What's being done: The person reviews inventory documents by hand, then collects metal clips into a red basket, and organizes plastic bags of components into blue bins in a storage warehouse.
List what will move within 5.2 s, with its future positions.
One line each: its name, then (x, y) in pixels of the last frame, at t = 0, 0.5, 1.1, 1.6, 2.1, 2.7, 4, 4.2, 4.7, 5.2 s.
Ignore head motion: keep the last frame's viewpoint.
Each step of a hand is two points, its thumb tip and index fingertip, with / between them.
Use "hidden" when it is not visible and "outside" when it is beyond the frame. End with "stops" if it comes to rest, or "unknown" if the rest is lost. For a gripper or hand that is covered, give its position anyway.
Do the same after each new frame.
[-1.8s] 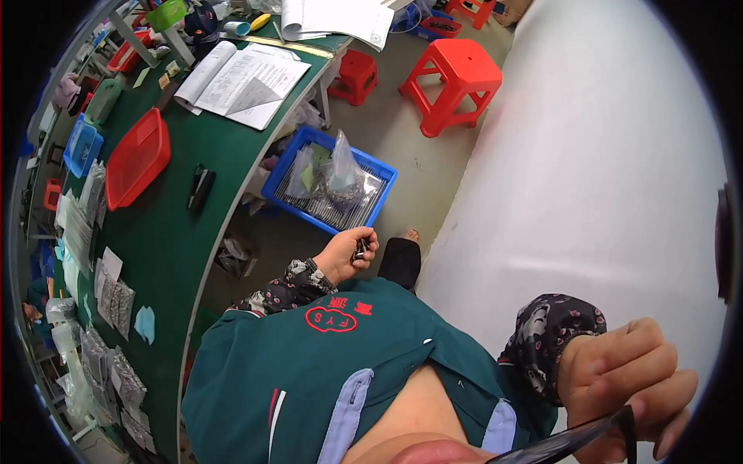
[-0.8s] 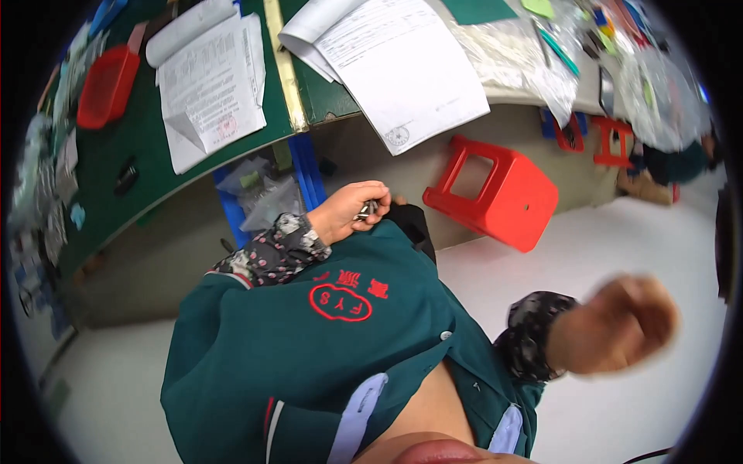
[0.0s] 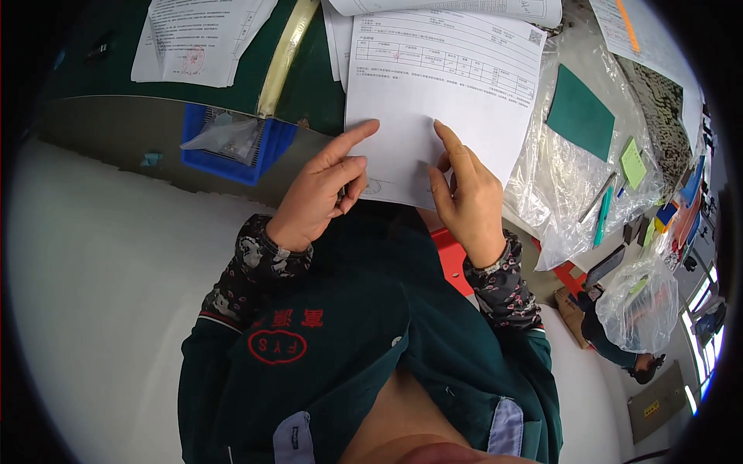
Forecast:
stapled document with folded-back pages: (439, 99) (430, 88) (440, 84) (442, 72) (437, 74) (413, 66) (235, 32) stops
handful of small metal parts: (342, 191) (348, 132) (366, 119) (399, 132) hidden hidden (563, 12) (581, 18) (545, 18) (369, 65)
pile of small metal parts: hidden hidden hidden hidden hidden hidden outside outside (526, 12) (526, 12)
left hand: (363, 161)/(378, 132) (368, 102)/(389, 87) (389, 91)/(420, 84) (433, 94)/(450, 97) outside outside outside outside/(589, 3) (672, 120)/(667, 113) (691, 159)/(682, 124)
right hand: (439, 172)/(442, 127) (432, 136)/(437, 93) (453, 136)/(461, 95) (561, 169)/(576, 140) (548, 114)/(558, 113) (535, 85)/(534, 79) outside (594, 4)/(598, 5) (695, 134)/(698, 136) unknown

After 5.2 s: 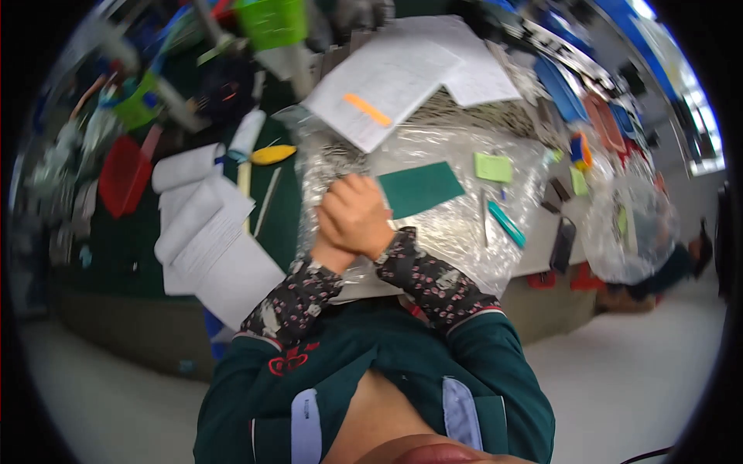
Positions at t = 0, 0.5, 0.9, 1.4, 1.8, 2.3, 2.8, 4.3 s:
red plastic basket: (123, 176) (123, 176) (123, 176) (120, 175) (90, 221) (311, 311) (356, 305) (333, 285)
handful of small metal parts: (261, 263) (215, 315) (139, 345) (139, 329) (108, 323) (311, 323) (402, 288) (361, 253)
pile of small metal parts: (339, 160) (339, 160) (339, 160) (339, 160) (339, 160) (339, 160) (339, 160) (366, 162)
left hand: (360, 210)/(360, 199) (203, 303)/(205, 303) (133, 339)/(133, 337) (134, 325)/(133, 322) (99, 318)/(101, 316) (301, 304)/(312, 301) (302, 344)/(285, 328) (304, 337)/(298, 320)
right hand: (322, 211)/(332, 207) (185, 312)/(182, 310) (102, 244)/(102, 228) (115, 194)/(124, 184) (107, 225)/(111, 220) (377, 308)/(370, 297) (430, 281)/(424, 273) (343, 201)/(343, 185)

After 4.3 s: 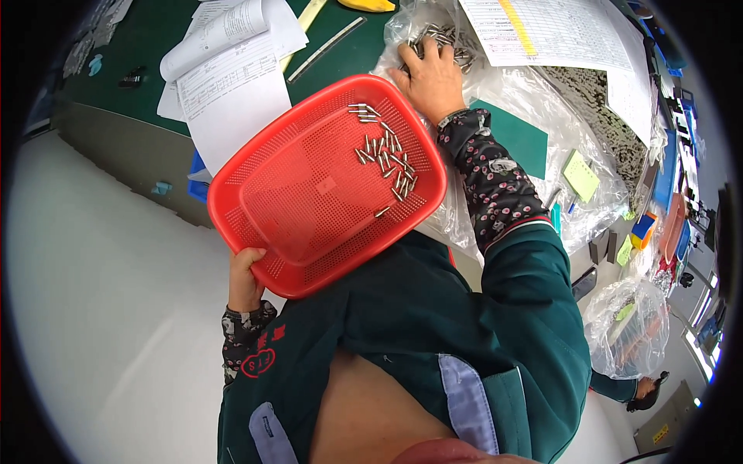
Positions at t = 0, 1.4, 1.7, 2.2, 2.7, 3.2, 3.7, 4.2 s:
handful of small metal parts: (387, 157) (387, 167) (389, 166) (385, 172) (382, 161) (381, 161) (384, 155) (382, 163)
pile of small metal parts: (441, 46) (440, 54) (440, 54) (440, 54) (438, 47) (429, 44) (425, 58) (421, 74)
clear plastic bag: (430, 75) (430, 75) (430, 75) (430, 75) (430, 75) (430, 75) (430, 75) (417, 84)
right hand: (392, 74)/(402, 52) (397, 89)/(410, 79) (403, 93)/(415, 89) (415, 72)/(428, 74) (402, 71)/(410, 52) (406, 57)/(433, 29) (403, 60)/(412, 47) (429, 48)/(433, 45)

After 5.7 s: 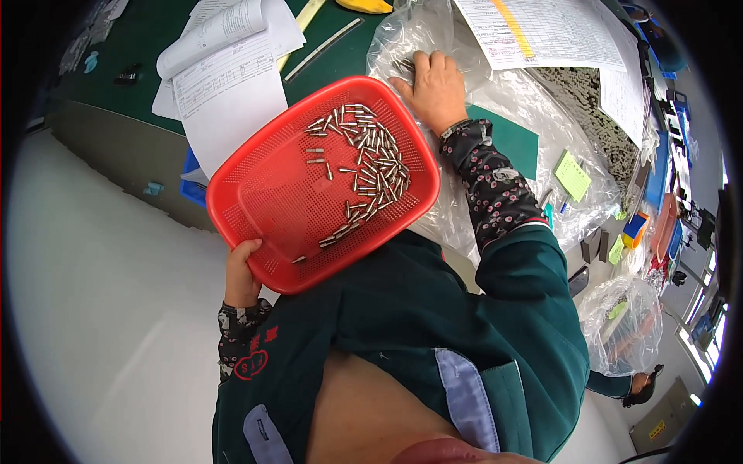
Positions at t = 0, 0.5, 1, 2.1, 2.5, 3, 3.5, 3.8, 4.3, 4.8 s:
red plastic basket: (322, 184) (323, 186) (319, 186) (323, 185) (323, 186) (322, 186) (319, 192) (316, 198) (310, 208) (241, 294)
handful of small metal parts: (376, 165) (377, 165) (372, 167) (374, 165) (374, 167) (374, 166) (372, 171) (366, 176) (356, 183) (266, 274)
pile of small metal parts: (406, 67) hidden hidden hidden (427, 84) (429, 81) hidden hidden hidden hidden
clear plastic bag: (406, 72) (406, 72) (406, 72) (406, 72) (422, 80) (418, 79) (415, 81) (432, 111) stops
right hand: (396, 77)/(421, 62) (394, 62)/(403, 58) (376, 82)/(374, 79) (391, 61)/(402, 57) (451, 29)/(443, 49) (417, 86)/(441, 73) (424, 87)/(422, 83) (441, 76)/(435, 73) (386, 133)/(381, 122) (281, 267)/(282, 200)

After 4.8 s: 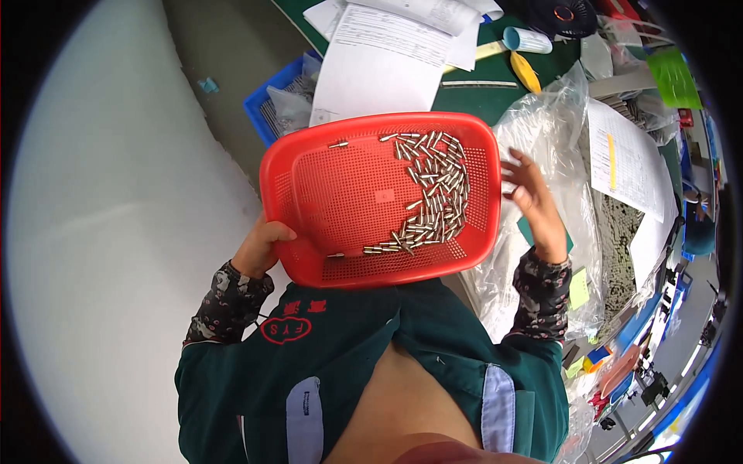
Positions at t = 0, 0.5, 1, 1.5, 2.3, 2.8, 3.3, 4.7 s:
red plastic basket: (382, 198) (158, 224) (102, 179) (95, 50) hidden hidden hidden hidden
handful of small metal parts: (435, 195) (171, 211) (106, 162) (102, 36) hidden hidden hidden hidden
left hand: (291, 232)/(305, 195) (133, 245)/(144, 237) (90, 208)/(98, 202) (82, 81)/(89, 73) unknown
right hand: (511, 190)/(511, 153) (189, 222)/(187, 188) (117, 151)/(119, 138) unknown

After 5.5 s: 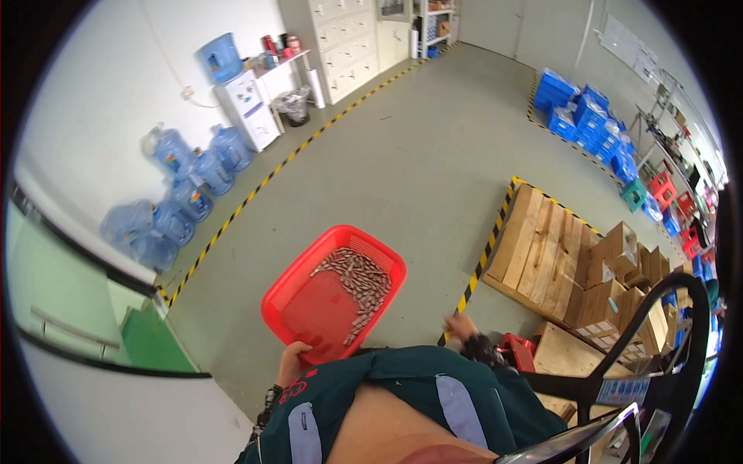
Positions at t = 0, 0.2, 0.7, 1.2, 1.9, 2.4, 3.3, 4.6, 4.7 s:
red plastic basket: (334, 295) (342, 182) (430, 70) (457, 36) (492, 29) (501, 24) (499, 18) (510, 25) (511, 25)
handful of small metal parts: (361, 281) (365, 176) (440, 72) (464, 38) (496, 31) (503, 25) (501, 20) (511, 26) (512, 26)
light gray door panel: (551, 35) (551, 35) (551, 35) (551, 35) (551, 35) (551, 35) (551, 35) (524, 22) (525, 22)
left hand: (303, 349)/(308, 341) (311, 207)/(320, 205) (406, 64)/(411, 67) (442, 31)/(444, 33) (483, 25)/(486, 27) (499, 23)/(501, 25) (499, 19)/(499, 20) (508, 25)/(509, 25) (509, 25)/(509, 26)
right hand: (445, 318)/(446, 327) (423, 166)/(417, 178) (452, 76)/(448, 80) (470, 43)/(468, 43) (499, 32)/(498, 33) (504, 27)/(504, 28) (512, 27)/(513, 28) (516, 21)/(516, 19) (515, 20)/(516, 19)

